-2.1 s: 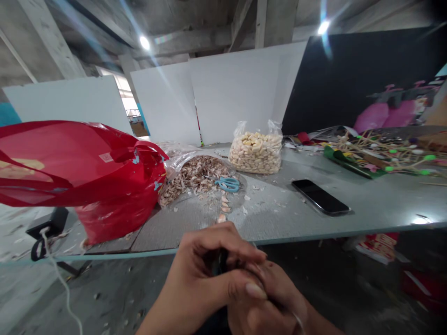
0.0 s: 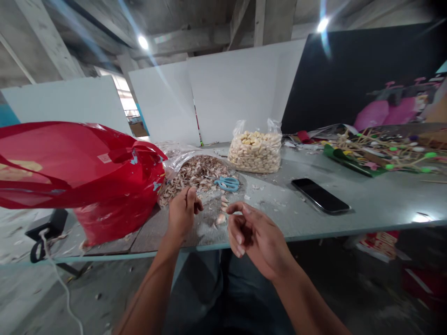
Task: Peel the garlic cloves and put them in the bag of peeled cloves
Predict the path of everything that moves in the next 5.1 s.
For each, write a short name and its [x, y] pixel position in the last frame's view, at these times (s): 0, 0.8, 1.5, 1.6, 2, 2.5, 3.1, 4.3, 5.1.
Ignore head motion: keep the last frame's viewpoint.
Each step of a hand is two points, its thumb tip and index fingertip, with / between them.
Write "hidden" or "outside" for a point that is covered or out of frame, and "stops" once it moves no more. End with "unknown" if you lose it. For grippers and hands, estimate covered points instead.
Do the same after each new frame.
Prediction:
small garlic clove: hidden hidden hidden hidden hidden [224, 208] [224, 198] hidden [228, 214]
left hand: [194, 188]/[199, 205] [200, 190]/[198, 200] [204, 193]/[199, 203] [201, 191]/[199, 201] [209, 199]/[207, 198] [217, 203]/[217, 204] [221, 204]/[226, 197] [201, 199]/[197, 206] [229, 212]/[223, 214]
right hand: [243, 205]/[228, 214] [220, 197]/[217, 194] [218, 193]/[215, 207] [217, 195]/[214, 208] [217, 205]/[215, 210] [228, 205]/[224, 214] [229, 201]/[222, 197] [227, 194]/[223, 204] [227, 202]/[219, 209]

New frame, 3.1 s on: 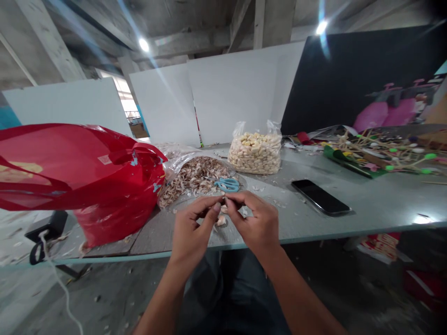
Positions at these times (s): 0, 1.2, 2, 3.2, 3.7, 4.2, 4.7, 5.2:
small garlic clove: [223, 200] hidden [228, 216] [224, 212] [225, 215] [224, 213] [229, 227] [236, 246]
left hand: [221, 206]/[226, 198] [201, 200]/[197, 207] [229, 213]/[222, 216] [219, 210]/[214, 217] [217, 212]/[216, 217] [216, 204]/[217, 212] [205, 196]/[206, 212] [242, 247]/[242, 238]
right hand: [229, 203]/[221, 198] [227, 195]/[223, 206] [226, 204]/[219, 210] [228, 206]/[232, 222] [227, 207]/[228, 222] [226, 206]/[225, 221] [233, 204]/[250, 240] [228, 232]/[248, 297]

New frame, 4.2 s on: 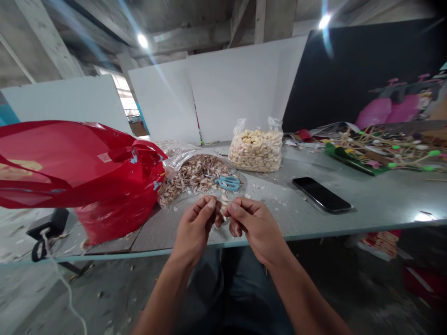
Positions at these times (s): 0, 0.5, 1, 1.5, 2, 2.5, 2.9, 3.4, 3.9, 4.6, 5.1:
small garlic clove: [224, 210] [230, 225] [236, 244] [245, 268] [243, 255] [249, 267] [247, 267] [239, 256] hidden hidden [218, 213]
left hand: [216, 202]/[218, 210] [205, 193]/[206, 209] [243, 245]/[243, 236] [250, 263]/[240, 249] [237, 253]/[240, 257] [237, 259]/[245, 264] [237, 259]/[245, 259] [232, 255]/[236, 256] [219, 227]/[231, 223] [210, 202]/[211, 212] [218, 209]/[201, 195]
right hand: [227, 204]/[225, 219] [234, 202]/[251, 237] [229, 230]/[249, 294] [231, 241]/[242, 307] [240, 223]/[272, 306] [235, 233]/[257, 301] [238, 229]/[267, 304] [242, 219]/[267, 299] [248, 213]/[259, 276] [227, 213]/[228, 229] [215, 218]/[227, 210]

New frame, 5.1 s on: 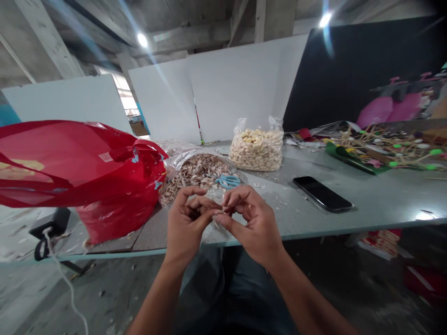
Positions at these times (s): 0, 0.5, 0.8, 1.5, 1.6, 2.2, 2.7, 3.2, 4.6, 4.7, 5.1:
small garlic clove: [220, 211] [218, 210] [218, 210] [227, 206] [228, 206] [227, 207] [232, 215] hidden [239, 215] [237, 214] hidden
left hand: [220, 208]/[203, 194] [218, 204]/[200, 194] [218, 205]/[202, 193] [224, 202]/[208, 188] [224, 201]/[209, 187] [227, 203]/[209, 189] [233, 210]/[216, 193] [220, 198]/[230, 210] [243, 220]/[234, 229] [237, 216]/[230, 226] [203, 197]/[205, 221]
right hand: [217, 216]/[228, 209] [217, 212]/[226, 204] [217, 213]/[226, 204] [234, 207]/[237, 192] [234, 208]/[237, 193] [228, 210]/[236, 194] [232, 217]/[236, 200] [244, 206]/[243, 200] [236, 218]/[239, 211] [237, 214]/[239, 212] [233, 205]/[237, 229]

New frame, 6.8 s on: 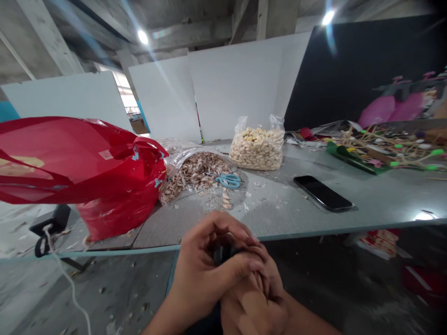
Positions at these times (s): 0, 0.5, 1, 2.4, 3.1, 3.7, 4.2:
left hand: [256, 255]/[245, 245] [246, 250]/[254, 256] [246, 253]/[252, 257] [237, 220]/[245, 260] [236, 227]/[254, 255] [246, 207]/[249, 234] [245, 199]/[247, 234]

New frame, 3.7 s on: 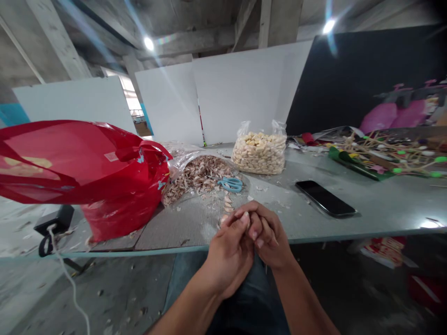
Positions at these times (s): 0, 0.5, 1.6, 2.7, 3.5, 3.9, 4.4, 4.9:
small garlic clove: hidden hidden [296, 221] hidden hidden hidden hidden [323, 243]
left hand: [250, 211]/[252, 238] [249, 203]/[251, 238] [290, 209]/[307, 224] [298, 222]/[306, 258] [312, 232]/[332, 238] [320, 246]/[324, 236] [326, 232]/[334, 244] [310, 224]/[326, 252]
right hand: [242, 232]/[234, 215] [244, 231]/[234, 207] [284, 219]/[280, 225] [291, 248]/[287, 229] [307, 228]/[298, 242] [302, 223]/[291, 239] [309, 229]/[298, 236] [303, 238]/[298, 238]

